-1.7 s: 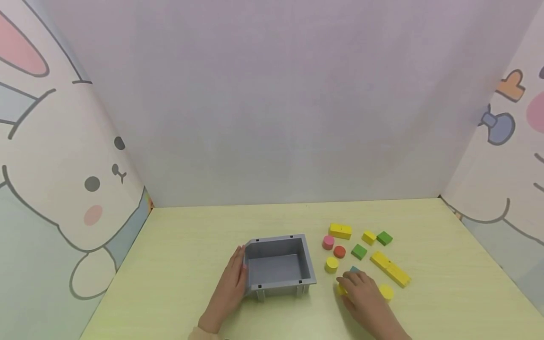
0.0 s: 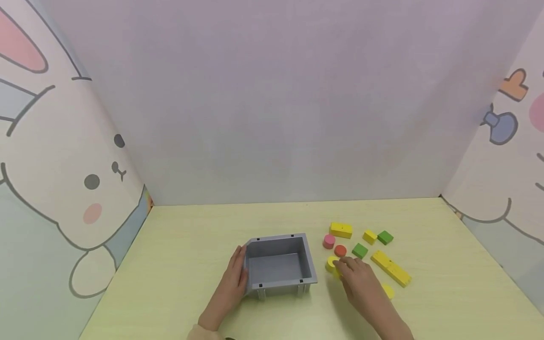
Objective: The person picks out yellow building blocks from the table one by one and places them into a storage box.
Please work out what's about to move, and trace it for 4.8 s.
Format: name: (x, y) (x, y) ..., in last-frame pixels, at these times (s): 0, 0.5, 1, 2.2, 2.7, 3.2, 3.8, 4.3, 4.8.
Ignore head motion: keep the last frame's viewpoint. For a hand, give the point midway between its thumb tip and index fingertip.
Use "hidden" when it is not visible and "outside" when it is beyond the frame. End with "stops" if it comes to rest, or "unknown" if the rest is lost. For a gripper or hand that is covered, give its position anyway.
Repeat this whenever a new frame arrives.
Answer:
yellow cylinder block: (337, 273) (328, 267) (318, 260) (292, 268) (292, 268) (292, 270) stops
right hand: (341, 271) (333, 261) (323, 256) (298, 264) (297, 265) (297, 267) stops

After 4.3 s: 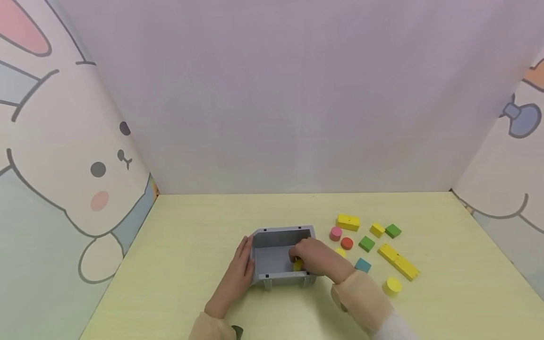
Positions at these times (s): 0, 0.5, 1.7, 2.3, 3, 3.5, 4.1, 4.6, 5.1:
right hand: (302, 262) (302, 262) (321, 246) (337, 249) (339, 253) (340, 255) (339, 254) (338, 252) (337, 248)

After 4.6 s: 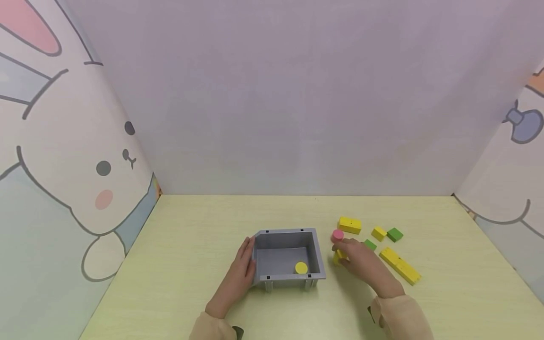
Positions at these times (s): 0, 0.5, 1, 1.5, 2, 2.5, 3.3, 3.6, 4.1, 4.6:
yellow cylinder block: (339, 255) (337, 251) (335, 247) (331, 244) (322, 242) (311, 245) (302, 252) (301, 254) stops
right hand: (340, 255) (338, 251) (338, 246) (334, 241) (325, 240) (315, 245) (305, 252) stops

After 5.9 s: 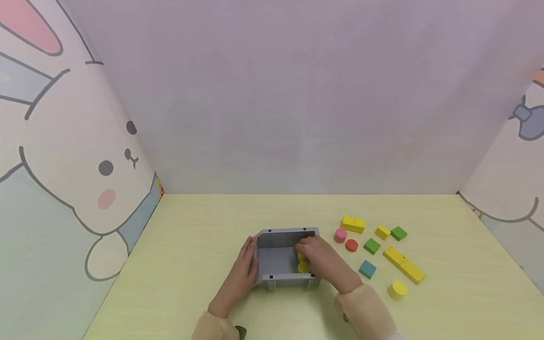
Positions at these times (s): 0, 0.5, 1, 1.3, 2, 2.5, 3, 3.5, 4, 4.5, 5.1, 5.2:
right hand: (305, 254) (305, 254) (304, 254) (303, 254) (306, 252) (317, 251) (337, 253) (355, 260) (375, 269) (390, 280) (392, 287) (392, 287)

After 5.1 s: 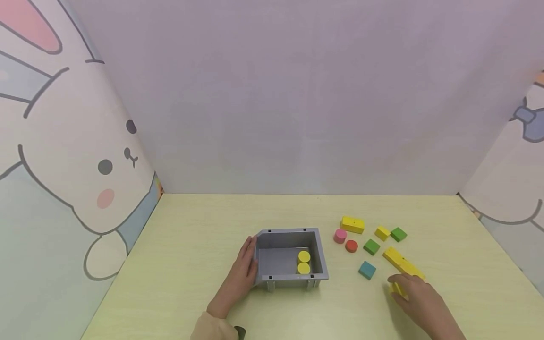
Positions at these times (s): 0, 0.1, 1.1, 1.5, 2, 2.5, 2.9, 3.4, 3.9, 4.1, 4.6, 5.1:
yellow cylinder block: (398, 289) (398, 289) (377, 271) (361, 264) (344, 257) (326, 255) (316, 257) (302, 259) (294, 261) (292, 260) (290, 263) (291, 264)
right hand: (392, 288) (392, 288) (372, 269) (360, 263) (343, 257) (327, 255) (316, 256) (305, 259) (297, 261) stops

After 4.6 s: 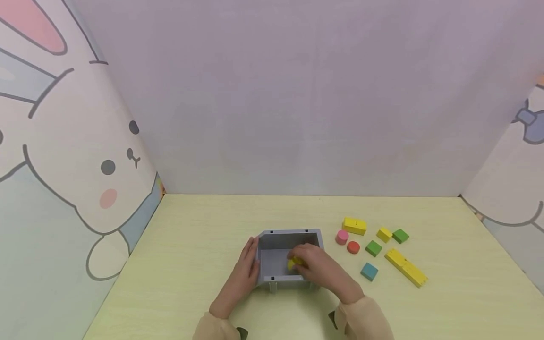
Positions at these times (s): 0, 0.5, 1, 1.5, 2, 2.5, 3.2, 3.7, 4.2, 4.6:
right hand: (297, 262) (296, 263) (296, 266) (295, 267) (295, 269) (295, 263) (303, 254) (321, 246) (338, 246) (352, 247)

